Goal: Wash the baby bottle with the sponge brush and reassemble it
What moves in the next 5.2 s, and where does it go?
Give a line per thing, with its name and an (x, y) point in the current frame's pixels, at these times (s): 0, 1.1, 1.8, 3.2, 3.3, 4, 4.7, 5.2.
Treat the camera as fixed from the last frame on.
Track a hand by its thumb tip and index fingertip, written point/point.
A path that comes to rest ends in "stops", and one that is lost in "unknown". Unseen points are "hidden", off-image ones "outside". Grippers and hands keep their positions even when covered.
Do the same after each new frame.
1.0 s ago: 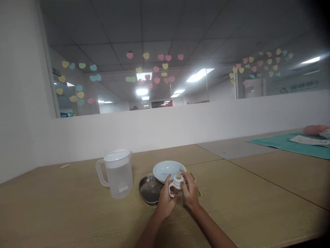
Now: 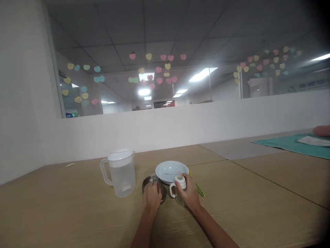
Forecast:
white bottle collar ring: (180, 180) (178, 180) (180, 183) (176, 181) (178, 182) (178, 185) (173, 182) (174, 182)
clear silicone nipple with straw: (180, 176) (178, 175) hidden (177, 177) (178, 177) (175, 177) stops
clear dome bottle cap: (154, 182) (155, 183) (169, 174) (176, 178) (177, 178) (181, 184) hidden hidden
left hand: (158, 186)/(158, 185) (155, 185)/(152, 176) (168, 180)/(160, 169) (177, 187)/(169, 171) (179, 190)/(171, 172) (179, 194)/(170, 174) (176, 190)/(169, 173) (177, 189)/(170, 174)
right hand: (177, 181)/(180, 175) (183, 177)/(180, 182) (178, 181)/(178, 181) (179, 184)/(181, 171) (179, 182)/(182, 169) (183, 189)/(181, 186) (183, 178)/(178, 172) (180, 178)/(174, 173)

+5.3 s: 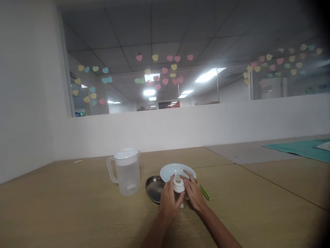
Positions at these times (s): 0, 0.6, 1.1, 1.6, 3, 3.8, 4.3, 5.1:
white bottle collar ring: (178, 183) (178, 183) (179, 183) (180, 180) (201, 168) (196, 173) (195, 174) (193, 176)
clear silicone nipple with straw: (178, 178) (178, 179) (179, 178) (179, 175) (207, 166) (196, 170) (195, 172) (194, 174)
right hand: (184, 180)/(178, 176) (180, 186)/(181, 178) (187, 182)/(184, 175) (191, 180)/(191, 171) (202, 172)/(204, 166) (193, 175)/(198, 170) unknown

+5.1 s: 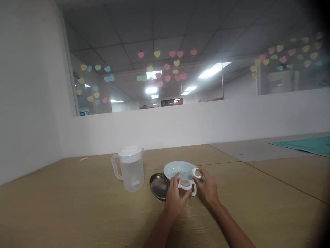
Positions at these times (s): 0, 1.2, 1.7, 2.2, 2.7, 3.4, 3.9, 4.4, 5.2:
translucent pitcher with white lid: (132, 169) (132, 169) (132, 169) (132, 168) (135, 165) (156, 165) (156, 167) (153, 167) (139, 165)
left hand: (189, 190)/(179, 173) (189, 190)/(180, 173) (184, 188)/(175, 171) (144, 172)/(120, 179) (141, 172)/(124, 170) (153, 178)/(143, 165) (153, 178)/(148, 165) (152, 177)/(147, 164) (145, 173)/(128, 170)
right hand: (195, 175)/(196, 170) (199, 175)/(196, 166) (192, 176)/(194, 172) (198, 174)/(195, 175) (195, 176)/(192, 181) (193, 178)/(191, 184) stops

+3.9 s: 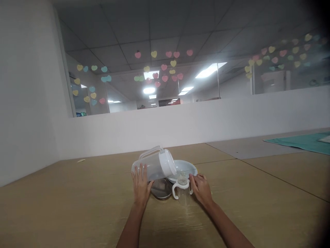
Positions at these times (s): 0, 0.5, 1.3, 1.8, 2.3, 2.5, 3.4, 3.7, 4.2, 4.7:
clear silicone nipple with straw: hidden hidden hidden hidden hidden (179, 175) (166, 168) (166, 167) (170, 165) (158, 168)
translucent pitcher with white lid: (154, 166) (151, 166) (138, 165) (135, 168) stops
yellow sponge brush with green handle: hidden hidden hidden hidden (199, 181) (199, 181) (188, 176) (191, 177) (193, 173) (195, 171)
left hand: (151, 177)/(146, 165) (150, 176)/(145, 164) (143, 173)/(126, 170) (142, 173)/(124, 173) (181, 174)/(181, 179) (180, 177)/(178, 179) (169, 170)/(163, 166) (168, 166)/(163, 162) (173, 167)/(171, 161) (157, 165)/(156, 164)
right hand: (190, 176)/(190, 183) (189, 175)/(189, 183) (189, 175)/(189, 183) (200, 173)/(198, 176) (202, 184)/(201, 186) (203, 184)/(201, 186) (199, 179)/(198, 180) (204, 177)/(204, 181) stops

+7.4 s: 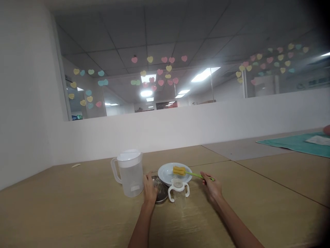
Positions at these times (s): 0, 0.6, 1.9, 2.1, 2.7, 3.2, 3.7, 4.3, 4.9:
yellow sponge brush with green handle: (191, 174) (193, 172) (187, 177) (187, 176) (191, 177) (187, 177) (183, 177) (183, 177) (185, 175)
left hand: (155, 184)/(154, 172) (153, 182)/(155, 174) (173, 189)/(174, 178) (172, 189)/(175, 181) (175, 191)/(175, 181) (175, 188)/(173, 178) (173, 186)/(171, 180) (174, 185)/(173, 182) (169, 181)/(172, 177)
right hand: (200, 172)/(203, 173) (206, 169)/(205, 173) (201, 168)/(196, 174) (201, 168)/(197, 175) (197, 171)/(195, 176) (200, 167)/(194, 174) (194, 170)/(190, 175) (195, 170)/(192, 175) (198, 168)/(196, 173)

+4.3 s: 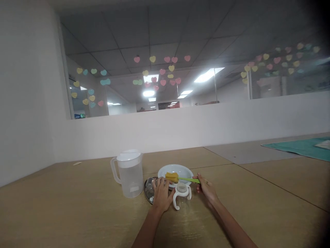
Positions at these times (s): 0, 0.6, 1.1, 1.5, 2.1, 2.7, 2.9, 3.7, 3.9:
white bottle collar ring: hidden (167, 180) (166, 178) (158, 179) (159, 182) hidden hidden (168, 182) (164, 181)
yellow sponge brush with green handle: (184, 179) (186, 178) (185, 177) (187, 175) (187, 176) (192, 178) (191, 178) (187, 178) (187, 177)
left hand: (174, 187)/(173, 184) (169, 183)/(173, 179) (167, 182)/(169, 175) (158, 181)/(160, 181) (161, 185)/(161, 185) (161, 189)/(161, 183) (160, 189)/(159, 181) (166, 182)/(167, 176) (165, 183)/(164, 181)
right hand: (196, 173)/(193, 177) (200, 171)/(197, 176) (200, 171)/(196, 176) (202, 171)/(199, 175) (202, 172)/(200, 176) (204, 171)/(200, 176) (198, 174)/(196, 179) (201, 171)/(198, 177) (203, 170)/(199, 177)

